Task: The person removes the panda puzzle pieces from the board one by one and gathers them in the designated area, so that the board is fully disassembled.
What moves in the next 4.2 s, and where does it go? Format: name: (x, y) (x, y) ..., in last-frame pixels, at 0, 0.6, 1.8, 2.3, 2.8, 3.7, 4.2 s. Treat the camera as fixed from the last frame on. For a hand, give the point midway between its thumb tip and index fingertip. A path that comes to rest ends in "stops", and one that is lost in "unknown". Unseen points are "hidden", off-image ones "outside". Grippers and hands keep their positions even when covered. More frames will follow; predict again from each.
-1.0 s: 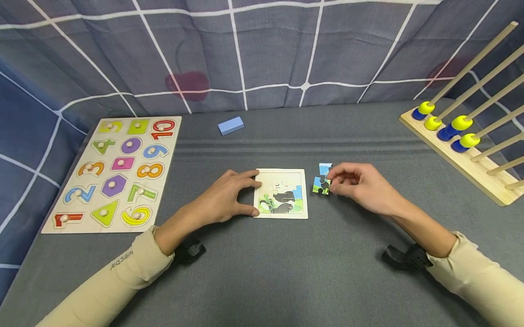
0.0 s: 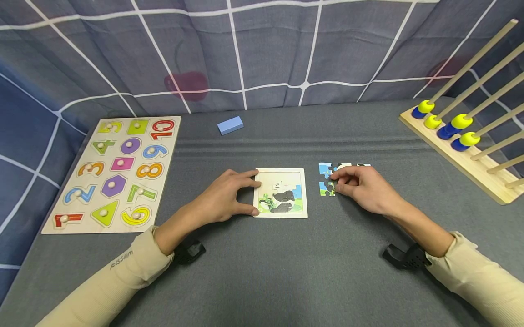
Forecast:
right hand: (332, 185) (330, 189) (303, 192) (278, 191) (276, 194) (279, 190) (282, 188)

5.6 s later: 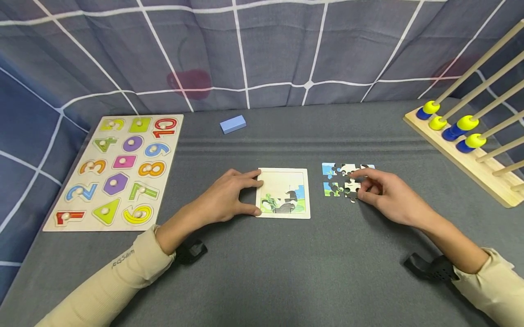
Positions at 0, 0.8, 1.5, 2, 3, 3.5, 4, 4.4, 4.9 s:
right hand: (353, 187) (356, 185) (354, 185) (343, 190) (293, 195) (293, 196) (293, 196) stops

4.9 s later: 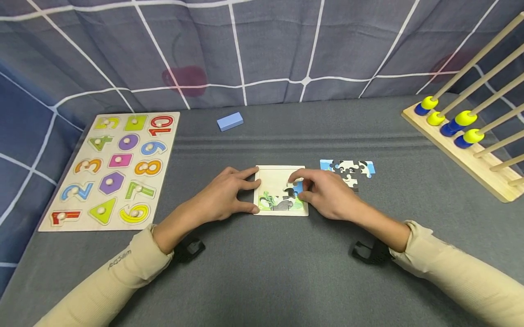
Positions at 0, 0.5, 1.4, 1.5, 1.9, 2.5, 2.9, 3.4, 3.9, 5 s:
blue and black panda puzzle edge piece: (296, 188) (306, 183) (366, 183) (369, 184) (372, 186) (372, 187) (372, 187) (371, 187) (372, 188) hidden
right hand: (294, 192) (304, 185) (364, 182) (368, 183) (372, 184) (373, 186) (373, 184) (372, 186) (372, 186) (318, 194)

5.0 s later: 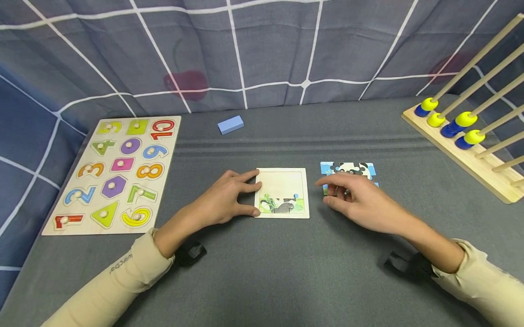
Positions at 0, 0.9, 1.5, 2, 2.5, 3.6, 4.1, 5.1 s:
green leafy puzzle corner piece: (267, 205) (267, 205) (267, 205) (266, 205) (266, 205) (282, 204) (312, 206) (332, 209)
right hand: (319, 196) (267, 210) (268, 205) (267, 203) (266, 201) (285, 200) (315, 201) (334, 203)

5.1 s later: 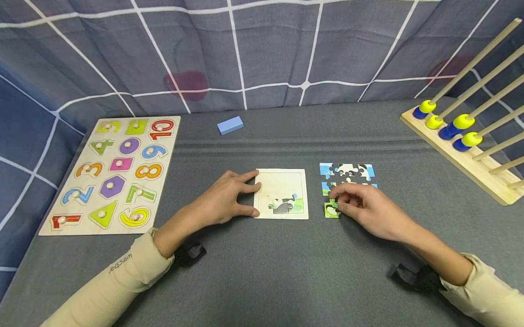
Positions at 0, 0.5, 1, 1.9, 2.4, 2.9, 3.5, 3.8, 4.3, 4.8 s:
right hand: (334, 204) (334, 204) (334, 205) (333, 206) (310, 208) (284, 209) (285, 211) (285, 210) (287, 208) (287, 205)

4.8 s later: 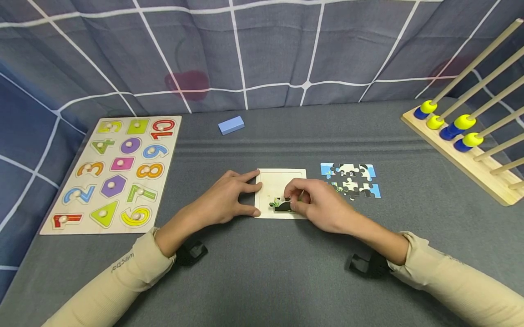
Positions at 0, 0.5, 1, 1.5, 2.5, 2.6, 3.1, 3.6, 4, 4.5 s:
black and green panda puzzle edge piece: (282, 205) (287, 205) (310, 208) (344, 208) (357, 211) (357, 211) (355, 212) (355, 213) (354, 213) hidden
right hand: (288, 205) (294, 204) (316, 205) (347, 203) (362, 210) (361, 211) (359, 211) (357, 215) (355, 212) (327, 208)

